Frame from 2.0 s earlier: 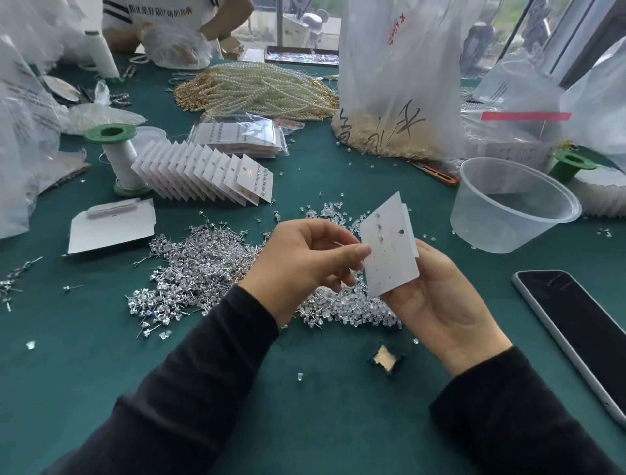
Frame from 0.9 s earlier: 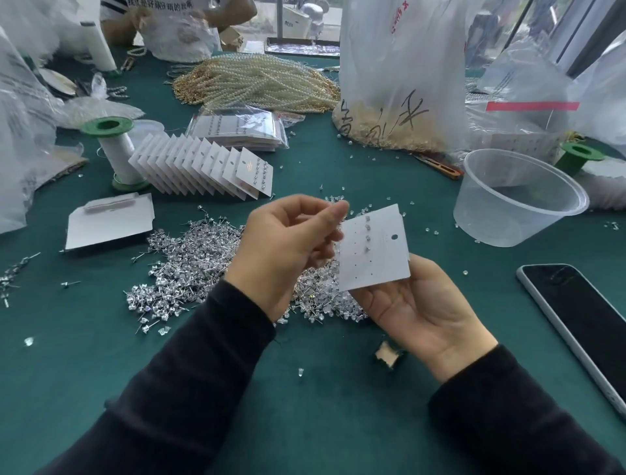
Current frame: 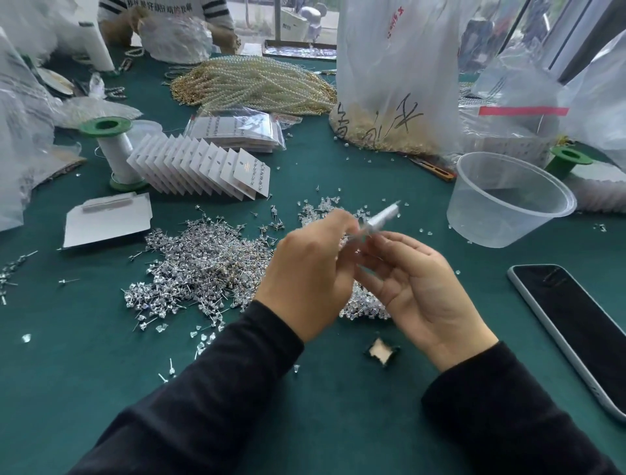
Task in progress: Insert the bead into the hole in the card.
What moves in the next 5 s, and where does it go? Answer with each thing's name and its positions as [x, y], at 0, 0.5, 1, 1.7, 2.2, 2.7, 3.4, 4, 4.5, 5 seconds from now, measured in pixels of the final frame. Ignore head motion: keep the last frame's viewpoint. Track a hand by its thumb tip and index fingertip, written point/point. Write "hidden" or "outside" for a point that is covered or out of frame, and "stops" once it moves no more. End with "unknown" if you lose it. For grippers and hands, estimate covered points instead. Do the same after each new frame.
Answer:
white earring display card: [376, 222] [323, 225] [332, 237] [333, 244] [335, 244] [332, 249] [389, 233] [367, 246] [364, 250] [367, 238]
left hand: [347, 244]/[355, 232] [313, 231]/[308, 229] [323, 239]/[315, 240] [329, 248]/[335, 255] [333, 245]/[327, 236] [329, 250]/[328, 249] [312, 261]/[334, 241] [345, 238]/[342, 230] [351, 234]/[360, 228] [382, 245]/[370, 231]
right hand: [371, 241]/[361, 235] [381, 267]/[375, 261] [382, 255]/[380, 261] [344, 246]/[341, 249] [343, 249]/[339, 250] [342, 253]/[340, 254] [388, 231]/[382, 223] [375, 240]/[344, 233] [348, 257]/[322, 245] [351, 247]/[332, 244]

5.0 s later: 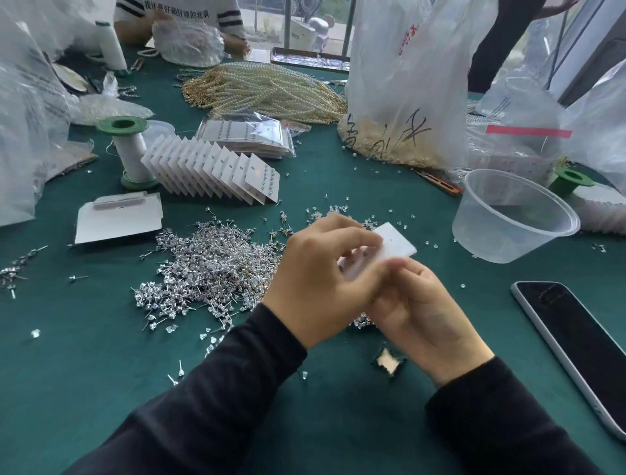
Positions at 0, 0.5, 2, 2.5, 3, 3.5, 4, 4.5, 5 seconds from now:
white earring display card: [381, 249] [372, 245] [338, 261] [345, 260] [343, 260] [344, 265] [351, 267] [351, 268] [359, 267]
left hand: [397, 256]/[384, 242] [361, 248]/[378, 237] [334, 236]/[330, 259] [341, 241]/[326, 266] [343, 242]/[323, 268] [344, 247]/[326, 273] [347, 249]/[329, 278] [352, 247]/[334, 279] [376, 219]/[342, 275]
right hand: [366, 257]/[346, 252] [375, 259]/[362, 254] [378, 235]/[383, 239] [353, 253]/[356, 255] [353, 255]/[355, 256] [355, 260]/[354, 260] [358, 259]/[354, 259] [363, 259]/[362, 262] [371, 249]/[370, 253]

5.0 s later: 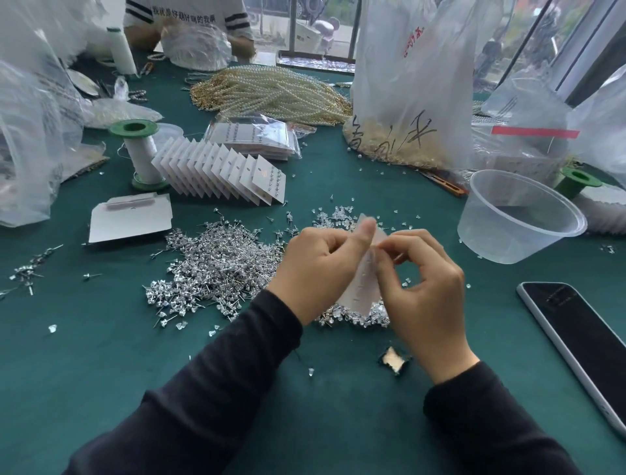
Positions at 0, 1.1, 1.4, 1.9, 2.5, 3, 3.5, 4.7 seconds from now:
white earring display card: [364, 266] [417, 252] [416, 252] [415, 254] [414, 255] [415, 252] [415, 251] [388, 261]
left hand: [381, 218]/[348, 274] [339, 289]/[334, 273] [321, 272]/[324, 274] [316, 274]/[305, 273] [199, 219]/[207, 219] [310, 302]/[310, 265] [314, 262]/[304, 266] [341, 235]/[346, 232]
right hand: [376, 248]/[375, 252] [404, 253]/[399, 239] [405, 252]/[396, 236] [407, 255]/[394, 237] [407, 255]/[393, 238] [410, 252]/[395, 239] [409, 255]/[395, 240] [378, 252]/[358, 232]

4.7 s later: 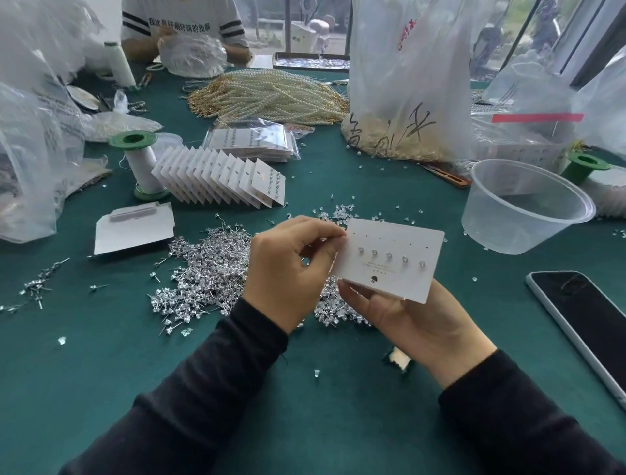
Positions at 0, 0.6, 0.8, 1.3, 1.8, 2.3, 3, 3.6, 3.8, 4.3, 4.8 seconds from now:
white earring display card: [388, 259] [387, 261] [394, 253] [400, 267] [340, 199] [307, 199] [328, 218] [347, 230] [346, 230] [343, 229] [347, 225]
left hand: [340, 234]/[344, 231] [344, 235]/[348, 230] [380, 266]/[363, 233] [343, 258]/[366, 241] [323, 231]/[313, 257] [308, 220]/[302, 247] [323, 241]/[328, 257] [343, 257]/[346, 274] [342, 256]/[340, 273] [339, 258]/[340, 277] [341, 249]/[345, 278]
right hand: [378, 249]/[356, 230] [374, 249]/[353, 233] [377, 249]/[358, 238] [373, 257]/[355, 246] [406, 254]/[392, 248] [391, 280]/[385, 284] [397, 267]/[394, 271] [355, 261]/[351, 261] [352, 264]/[347, 261] [348, 267]/[342, 267] [349, 264]/[347, 266]

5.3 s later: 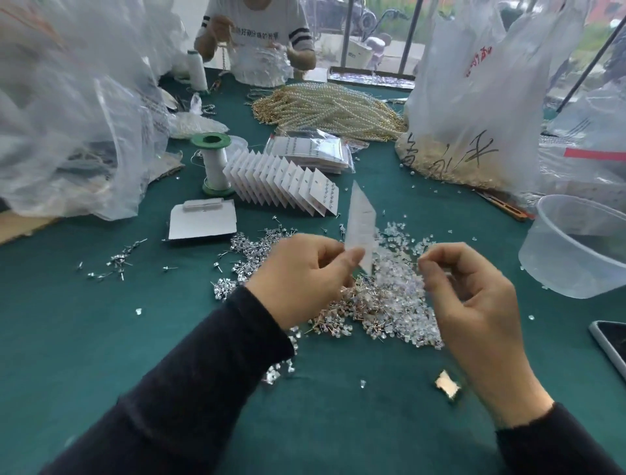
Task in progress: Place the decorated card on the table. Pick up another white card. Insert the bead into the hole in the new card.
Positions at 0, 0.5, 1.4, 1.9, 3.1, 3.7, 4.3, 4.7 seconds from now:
white earring display card: [360, 227] [272, 258] [350, 274] [341, 291] [336, 294] [317, 220] [329, 236] [308, 229]
left hand: [361, 249]/[358, 275] [258, 257]/[247, 258] [233, 260]/[222, 260] [225, 254]/[220, 255] [299, 261]/[305, 260] [299, 249]/[298, 249] [317, 265]/[319, 273] [293, 249]/[296, 274]
right hand: [413, 263]/[413, 266] [348, 285]/[337, 275] [362, 256]/[348, 258] [351, 266]/[338, 269] [340, 278]/[323, 276] [402, 225]/[334, 245] [323, 270]/[324, 275] [293, 328]/[297, 320]

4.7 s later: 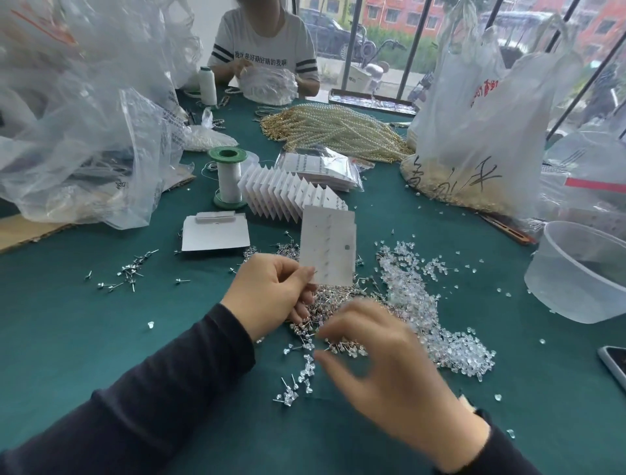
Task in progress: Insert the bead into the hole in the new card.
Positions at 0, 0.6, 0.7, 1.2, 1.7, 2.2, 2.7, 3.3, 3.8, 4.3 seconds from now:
white earring display card: [328, 246] [331, 252] [339, 260] [356, 267] [355, 271] [354, 269] [357, 272] [384, 285] [393, 280] [361, 293]
left hand: [312, 265]/[315, 290] [315, 272]/[315, 301] [322, 278]/[317, 311] [341, 296]/[321, 326] [337, 296]/[324, 324] [338, 291]/[331, 324] [338, 294]/[326, 330] [330, 347]/[323, 341] [251, 278]/[244, 263] [279, 261]/[284, 259]
right hand: [315, 346]/[319, 338] [338, 331]/[334, 329] [345, 318]/[342, 312] [345, 307]/[344, 304] [342, 309]/[341, 310] [339, 307]/[338, 303] [343, 312]/[341, 313] [390, 282]/[385, 283] [409, 272]/[410, 272] [392, 284]/[381, 275]

